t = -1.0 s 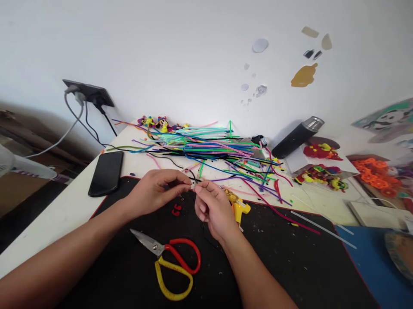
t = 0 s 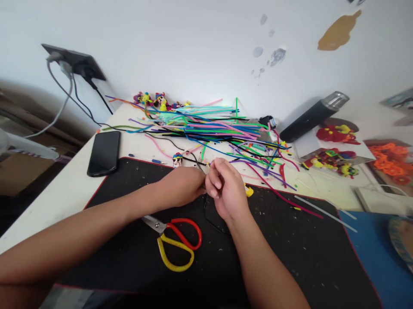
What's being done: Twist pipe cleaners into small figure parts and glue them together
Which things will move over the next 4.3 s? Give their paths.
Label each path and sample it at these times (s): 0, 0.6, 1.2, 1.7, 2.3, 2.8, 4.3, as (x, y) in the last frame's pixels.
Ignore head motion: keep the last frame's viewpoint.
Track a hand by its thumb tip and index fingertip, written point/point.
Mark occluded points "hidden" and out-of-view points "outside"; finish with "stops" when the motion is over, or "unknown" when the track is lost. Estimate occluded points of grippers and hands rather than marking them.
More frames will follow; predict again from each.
left hand: (205, 188)/(202, 189) (204, 186)/(200, 194) (207, 187)/(204, 194) (197, 163)/(194, 165) (200, 161)/(196, 153) (201, 167)/(199, 158) (203, 171)/(194, 173)
right hand: (214, 156)/(213, 169) (211, 158)/(209, 172) (207, 159)/(206, 173) (205, 161)/(204, 174) (202, 162)/(202, 173) (199, 164)/(201, 172) (199, 164)/(201, 171)

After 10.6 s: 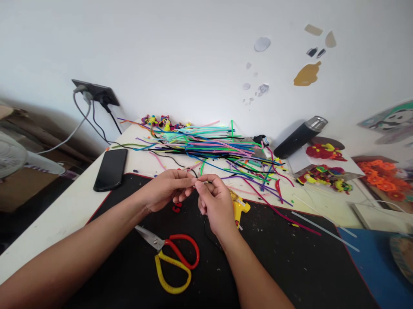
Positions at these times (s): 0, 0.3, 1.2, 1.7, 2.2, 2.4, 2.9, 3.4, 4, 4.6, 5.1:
short blue pipe cleaner piece: hidden hidden hidden (176, 172) (189, 174) (188, 175) (189, 178) (190, 180) stops
left hand: (203, 180)/(193, 189) (197, 181)/(188, 193) (157, 176)/(159, 177) (172, 172)/(174, 173) (183, 173)/(186, 175) (182, 174)/(186, 176) (182, 178)/(187, 179) (182, 179)/(184, 184) stops

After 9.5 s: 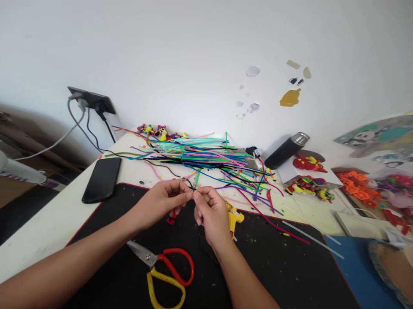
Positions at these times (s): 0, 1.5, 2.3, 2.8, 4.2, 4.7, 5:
tiny white pipe cleaner part: (193, 193) (187, 198) (185, 199) (188, 194) (183, 201) (185, 197) (185, 197)
left hand: (196, 196)/(188, 200) (186, 201)/(182, 204) (184, 201)/(181, 204) (191, 196)/(185, 200) (181, 203)/(179, 206) (180, 206)/(181, 209) (183, 204)/(182, 208)
right hand: (195, 190)/(196, 197) (185, 200)/(189, 205) (184, 201)/(187, 206) (188, 196)/(190, 200) (181, 204)/(184, 207) (184, 199)/(187, 203) (183, 199)/(186, 203)

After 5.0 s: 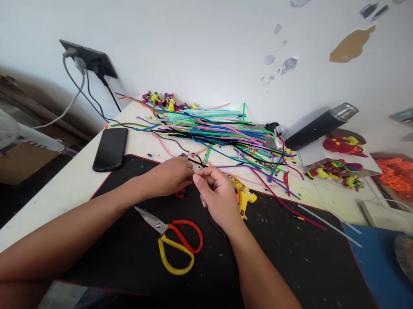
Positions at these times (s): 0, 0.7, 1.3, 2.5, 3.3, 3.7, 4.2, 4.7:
left hand: (192, 180)/(191, 184) (190, 177)/(186, 183) (185, 177)/(183, 183) (194, 174)/(193, 174) (203, 173)/(195, 176) (203, 175)/(196, 176) (197, 179)/(193, 180) (186, 183)/(185, 186)
right hand: (193, 175)/(196, 179) (193, 175)/(195, 179) (193, 175)/(195, 179) (194, 174)/(197, 178) (199, 173)/(200, 176) (201, 172)/(203, 178) (196, 178)/(199, 182) (190, 185)/(193, 188)

